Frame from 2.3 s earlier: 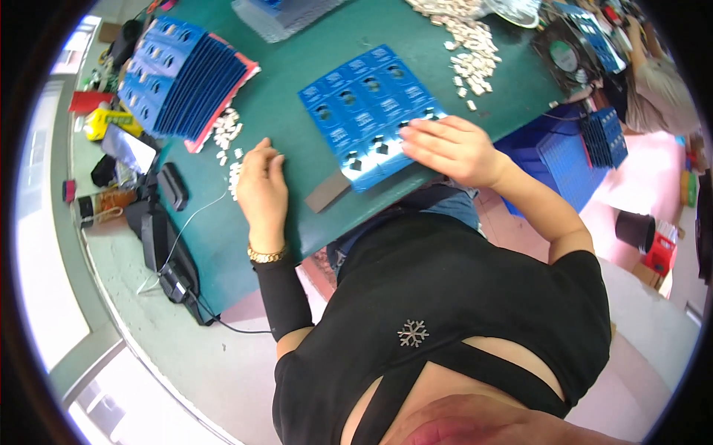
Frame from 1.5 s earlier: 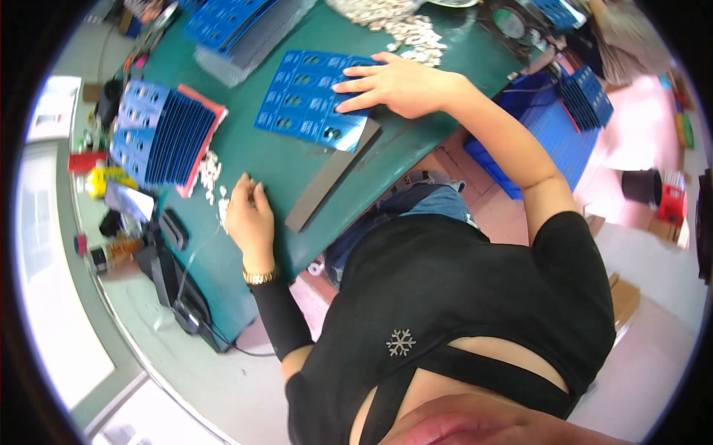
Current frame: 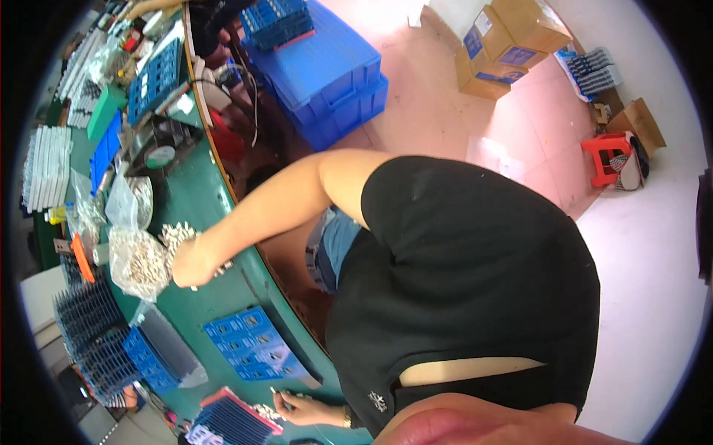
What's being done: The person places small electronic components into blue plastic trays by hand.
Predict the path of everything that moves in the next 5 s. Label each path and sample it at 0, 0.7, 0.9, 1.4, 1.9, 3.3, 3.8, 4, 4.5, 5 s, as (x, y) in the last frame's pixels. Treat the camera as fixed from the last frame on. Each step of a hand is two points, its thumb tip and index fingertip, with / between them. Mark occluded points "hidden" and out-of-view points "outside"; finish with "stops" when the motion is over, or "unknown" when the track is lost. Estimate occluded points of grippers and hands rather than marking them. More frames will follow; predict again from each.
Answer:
small white connector: hidden (201, 365) (206, 375) (231, 372) (242, 379) stops
small white connector: hidden hidden hidden hidden hidden (238, 393) (232, 370) stops
small white connector: hidden hidden hidden hidden hidden hidden (196, 315) (208, 358) (221, 359) (222, 352)
left hand: (282, 397)/(278, 395) (254, 399)/(251, 400) (244, 387)/(238, 389) (253, 390)/(245, 391) (250, 397)/(247, 397) (242, 388)/(240, 386) (236, 366)/(235, 364) stops
right hand: (196, 283)/(196, 277) (199, 353)/(198, 355) (206, 368)/(205, 368) (231, 360)/(230, 361) (238, 370)/(238, 371) (197, 302)/(189, 296) (199, 300)/(196, 299) (213, 342)/(210, 344) (220, 351)/(221, 352) (222, 346)/(222, 346)

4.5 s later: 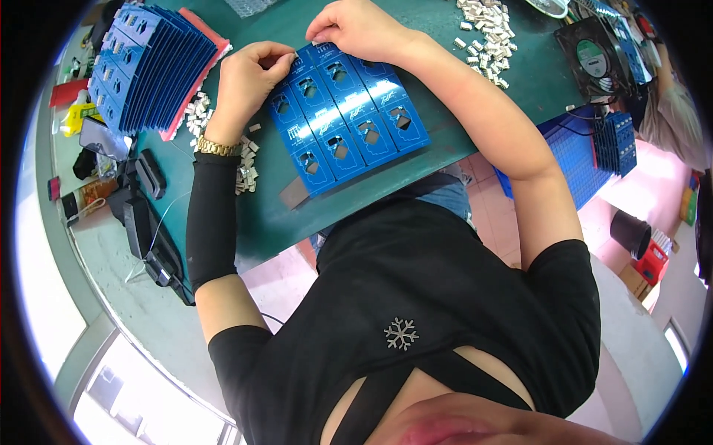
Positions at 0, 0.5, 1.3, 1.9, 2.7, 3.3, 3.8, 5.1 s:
small white connector: hidden hidden hidden hidden outside (426, 1) outside (353, 29)
small white connector: hidden hidden hidden hidden (276, 106) (281, 118) (283, 119) (289, 120)
left hand: (290, 58)/(289, 52) (293, 62)/(291, 58) (256, 125)/(252, 112) (245, 116)/(241, 112) (273, 110)/(270, 102) (278, 123)/(274, 115) (282, 125)/(278, 116) (287, 126)/(285, 118)
right hand: (317, 37)/(311, 35) (321, 38)/(318, 36) (325, 38)/(320, 40) (327, 40)/(322, 40) (447, 8)/(443, 6) (429, 2)/(439, 4) (420, 3)/outside (355, 24)/(350, 24)

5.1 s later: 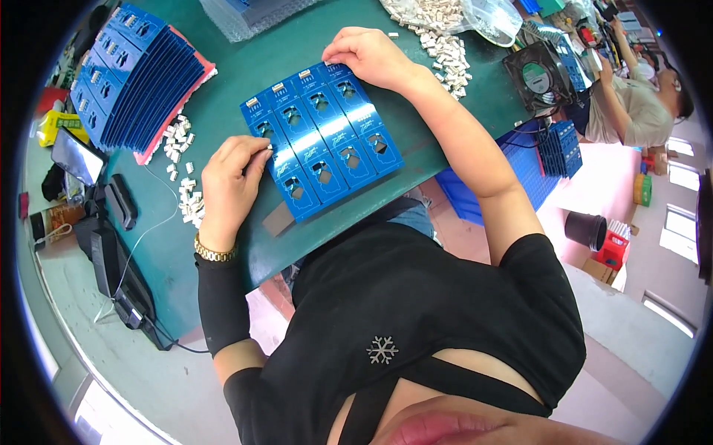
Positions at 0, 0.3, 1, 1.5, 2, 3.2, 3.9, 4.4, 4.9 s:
small white connector: (270, 147) (249, 138) (236, 135) (238, 136) (239, 137) (262, 139) (253, 138) (252, 128) (262, 134)
small white connector: hidden hidden hidden hidden hidden (305, 94) (301, 131) stops
left hand: (267, 153)/(266, 145) (247, 143)/(246, 135) (236, 140)/(232, 133) (236, 141)/(234, 135) (237, 142)/(234, 136) (261, 148)/(256, 140) (254, 143)/(250, 134) (251, 136)/(250, 124) (258, 141)/(256, 131)
right hand: (330, 57)/(325, 57) (334, 56)/(327, 55) (333, 55)/(327, 52) (331, 56)/(326, 54) (331, 59)/(326, 56) (316, 95)/(311, 89) (304, 125)/(298, 124) (307, 132)/(303, 132) (422, 68)/(426, 72)

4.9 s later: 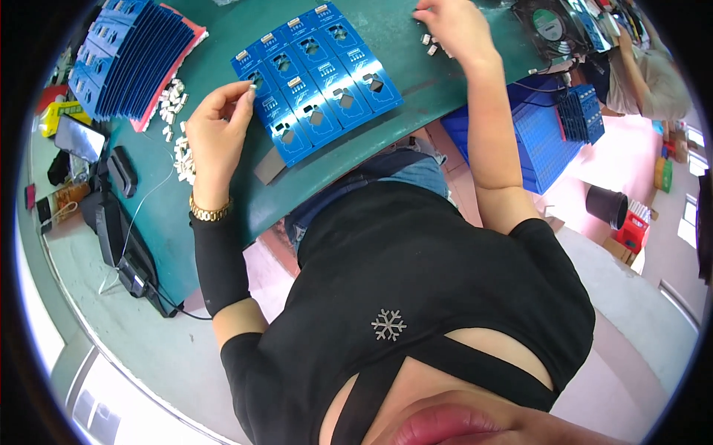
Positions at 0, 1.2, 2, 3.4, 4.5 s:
small white connector: (253, 87) (249, 87) (257, 91) (266, 95) (264, 100)
left hand: (249, 94)/(247, 85) (249, 91)/(247, 82) (258, 96)/(254, 86) (261, 98)/(259, 93) (258, 102)/(257, 97)
right hand: (419, 12)/(424, 17) (329, 58)/(322, 54) (328, 61)/(323, 57) (325, 60)/(318, 57) (436, 38)/(438, 34)

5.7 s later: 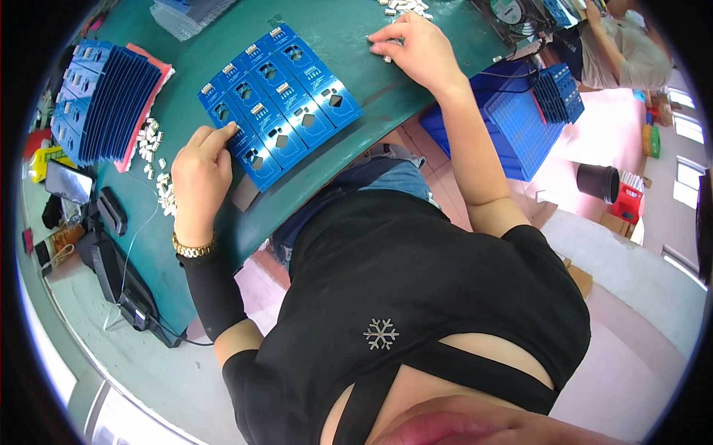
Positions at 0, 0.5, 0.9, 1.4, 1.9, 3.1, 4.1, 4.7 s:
blue circuit board panel: (277, 103) (277, 103) (277, 103) (277, 103) (277, 103) (277, 103) (273, 95) (80, 69)
small white connector: (235, 127) (234, 129) (234, 129) (234, 129) (234, 129) (234, 129) (235, 129) (61, 107)
small white connector: (257, 108) (257, 108) (257, 108) (257, 108) (257, 108) (257, 108) (255, 107) (67, 80)
small white connector: (369, 39) (298, 55) (308, 68) (307, 67) (308, 68) (308, 70) (318, 57) hidden
left hand: (220, 146)/(233, 128) (221, 145)/(235, 124) (220, 146)/(234, 123) (220, 146)/(234, 121) (219, 147)/(234, 120) (217, 151)/(235, 121) (198, 144)/(206, 125) (185, 137)/(180, 120)
right hand: (374, 49)/(377, 38) (319, 54)/(304, 53) (314, 64)/(305, 64) (313, 62)/(305, 62) (314, 64)/(306, 62) (314, 68)/(306, 66) (360, 90)/(352, 76) (130, 5)/(130, 3)

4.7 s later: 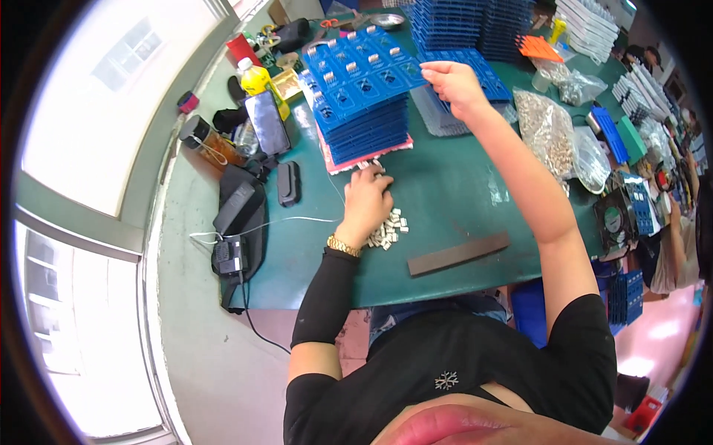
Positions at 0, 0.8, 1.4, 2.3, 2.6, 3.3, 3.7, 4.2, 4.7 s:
blue circuit board panel: (362, 73) (347, 78) (352, 87) stops
blue circuit board panel: (477, 76) (477, 76) (477, 76) (477, 76) (477, 76) (477, 76) (477, 76) (465, 86) (483, 224)
small white connector: (311, 52) (302, 71) hidden hidden hidden hidden hidden hidden hidden
small white connector: (351, 37) (336, 51) hidden hidden hidden hidden hidden hidden hidden
small white connector: (371, 30) (354, 44) hidden hidden hidden hidden hidden hidden hidden
small white connector: (351, 68) (334, 80) hidden hidden hidden hidden hidden hidden hidden
small white connector: (373, 59) (354, 69) hidden hidden hidden hidden hidden hidden hidden
small white connector: (394, 51) (373, 61) hidden hidden hidden hidden hidden hidden hidden
left hand: (385, 194)/(389, 180) (386, 190)/(384, 178) (332, 160)/(334, 154) (319, 156)/(301, 136) (320, 157)/(298, 143) (309, 161)/(291, 147) (310, 157)/(296, 143) (381, 196)/(379, 188) (380, 193)/(371, 190)
right hand: (419, 73)/(417, 68) (398, 75)/(397, 73) (408, 69)/(397, 69) (432, 90)/(409, 80) (432, 93)/(411, 88) (409, 109)/(415, 85) (427, 102)/(448, 64) (496, 113)/(481, 99) (502, 263)/(491, 254)

